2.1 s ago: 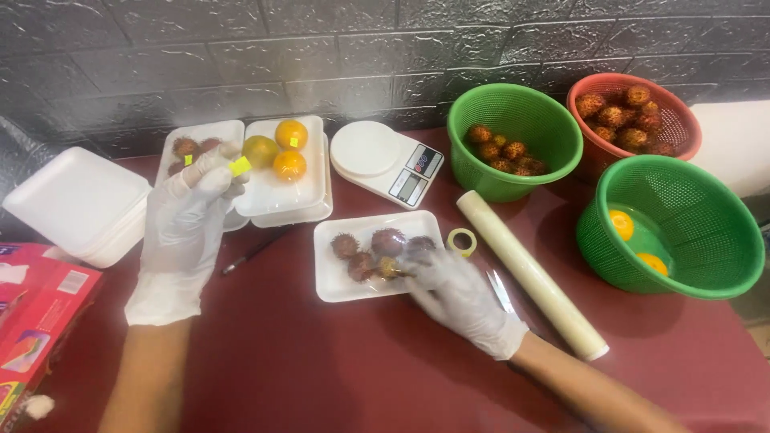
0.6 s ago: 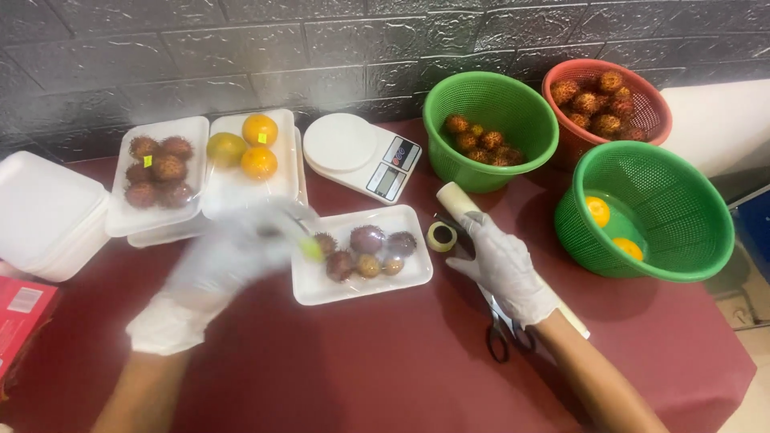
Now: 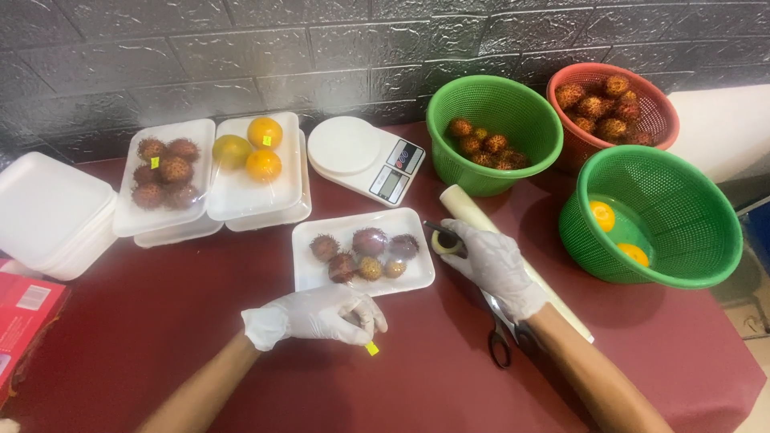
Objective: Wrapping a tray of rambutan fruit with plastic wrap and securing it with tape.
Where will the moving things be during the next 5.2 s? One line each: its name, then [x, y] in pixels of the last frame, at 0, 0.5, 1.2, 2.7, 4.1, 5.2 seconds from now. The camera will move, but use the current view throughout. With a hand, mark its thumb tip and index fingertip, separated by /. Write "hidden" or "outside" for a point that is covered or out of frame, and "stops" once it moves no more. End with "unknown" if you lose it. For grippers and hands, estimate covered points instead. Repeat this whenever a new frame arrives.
small yellow label sticker: [372, 349] [388, 327] [381, 323] stops
black pen: [443, 231] [420, 312] [418, 317] [440, 303] [423, 328] [426, 323]
small yellowish tape roll: [448, 242] [413, 324] [391, 325] stops
clear pen cap with black tip: hidden hidden hidden [394, 307] [373, 331] [359, 331]
left hand: [370, 342]/[367, 340] [381, 325]/[385, 322] [373, 322]/[375, 326] [365, 308]/[365, 295] [385, 330]/[380, 304] [381, 338]/[373, 316]
right hand: [442, 262]/[444, 225] [417, 341]/[415, 301] [406, 331]/[402, 303] [410, 285]/[401, 287] [395, 310]/[387, 314] [398, 302]/[387, 298]

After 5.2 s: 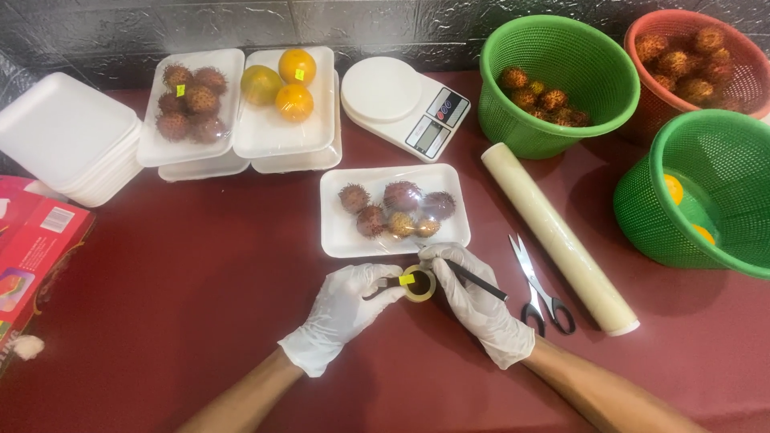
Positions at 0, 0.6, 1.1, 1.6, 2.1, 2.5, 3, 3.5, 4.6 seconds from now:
black pen: [469, 277] [467, 276] [466, 282] [466, 283] [463, 283] [467, 293] [458, 294] [463, 290] [458, 269]
small yellowish tape roll: [417, 283] [417, 283] [415, 294] stops
right hand: [430, 257]/[417, 252] [430, 259]/[417, 255] [432, 264]/[418, 261] [432, 265]/[417, 262] [426, 270]/[414, 265] [420, 277]/[412, 269] [414, 279]/[410, 276] [418, 277]/[412, 271] [409, 274]/[410, 280]

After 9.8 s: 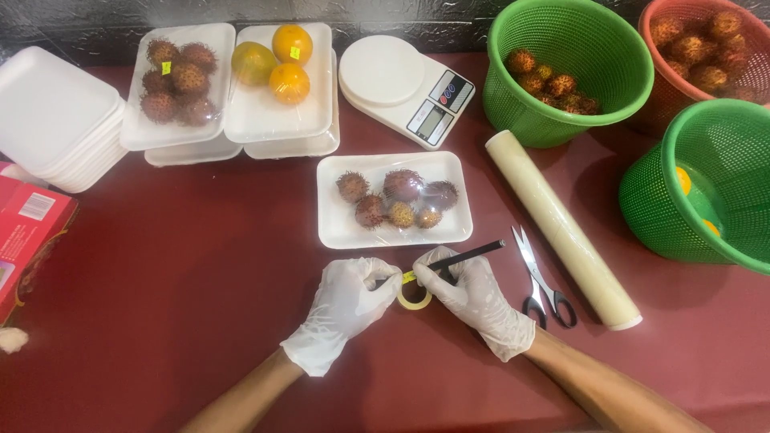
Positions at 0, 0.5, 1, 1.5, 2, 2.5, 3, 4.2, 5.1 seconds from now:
small yellow label sticker: [408, 277] [408, 277] [409, 276] [407, 273] [396, 258] [395, 252] [395, 252] [406, 266] [410, 279]
black pen: [461, 256] [464, 256] [464, 255] [487, 243] [469, 298] [480, 339] [480, 339] [471, 262] [417, 305]
small yellowish tape roll: [414, 292] [414, 293] [414, 291] [413, 290] [413, 290] [413, 290] [488, 209] [499, 200] [499, 200]
clear pen cap with black tip: [379, 283] [378, 283] [379, 282] [379, 279] [367, 262] [367, 258] [365, 257] [378, 270] [401, 297]
left hand: [399, 281]/[397, 276] [399, 282]/[397, 276] [399, 282]/[397, 275] [396, 280]/[395, 275] [392, 262]/[390, 260] [387, 257]/[383, 256] [385, 258]/[383, 259] [396, 268]/[392, 264] [395, 292]/[391, 303]
right hand: [411, 268]/[421, 281] [416, 266]/[426, 281] [417, 268]/[426, 281] [436, 242]/[437, 254] [447, 270]/[441, 271] [412, 331]/[408, 258] [463, 229]/[490, 184] [455, 271]/[456, 259] [410, 309]/[408, 291]

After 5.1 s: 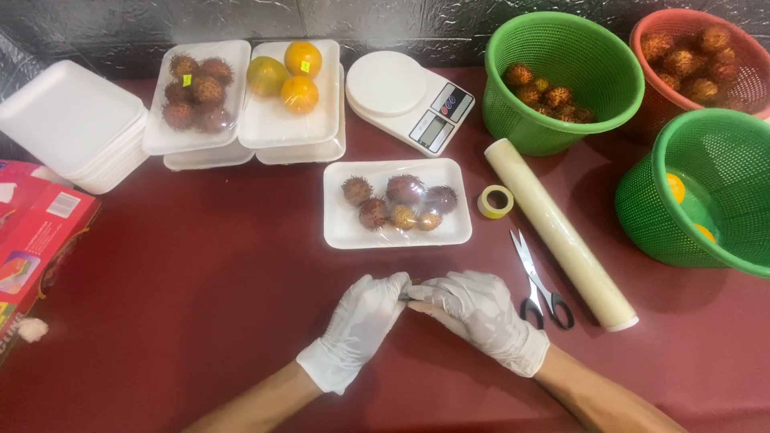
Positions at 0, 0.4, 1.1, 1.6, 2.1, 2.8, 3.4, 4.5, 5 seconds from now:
small yellow label sticker: [411, 279] [412, 284] [403, 276] [397, 275] [397, 273] [371, 241] [385, 211] [406, 197] [405, 196]
black pen: [416, 298] [415, 306] [432, 295] [414, 292] [417, 300] [425, 302] [430, 298] stops
clear pen cap with black tip: [403, 297] [402, 302] [394, 296] [395, 291] [386, 286] [400, 306] stops
left hand: [397, 292]/[393, 302] [389, 292]/[394, 305] [388, 290]/[390, 293] [388, 283]/[383, 291] [388, 287]/[388, 288] [359, 248]/[357, 250] [378, 215]/[372, 210] [395, 196]/[393, 202] [398, 199]/[395, 192]
right hand: [410, 303]/[408, 286] [407, 317]/[405, 292] [416, 307]/[430, 282] [418, 300]/[414, 280] [408, 300]/[411, 285] [420, 307]/[420, 299] [425, 258]/[434, 200] [419, 260]/[425, 200] [401, 252]/[401, 192]

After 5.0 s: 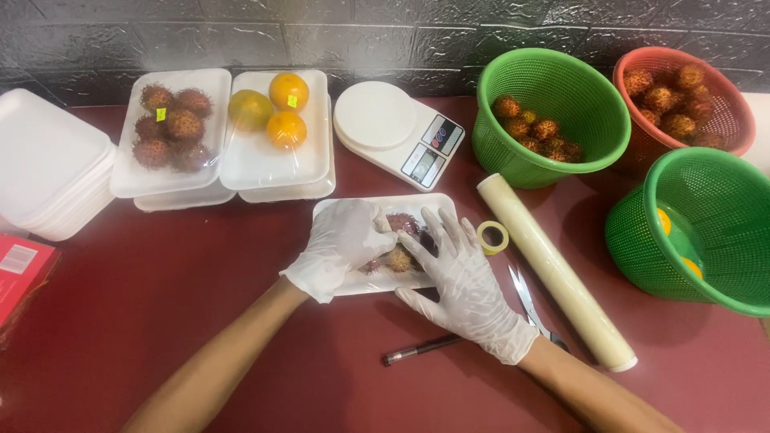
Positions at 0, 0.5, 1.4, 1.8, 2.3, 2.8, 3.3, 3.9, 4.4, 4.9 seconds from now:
left hand: [394, 242]/[390, 233] [378, 223]/[375, 212] [368, 217]/[366, 213] [367, 217]/[365, 213] [372, 219]/[368, 208] [383, 207]/[379, 187] [354, 196]/[351, 192] [383, 295]/[374, 293] [382, 303]/[378, 294] [376, 298]/[378, 298]
right hand: [398, 297]/[397, 236] [394, 299]/[391, 241] [396, 295]/[394, 230] [396, 291]/[386, 235] [412, 277]/[411, 218] [435, 260]/[442, 211] [438, 219]/[434, 193] [445, 306]/[438, 293] [439, 298]/[436, 287] [442, 298]/[440, 288]

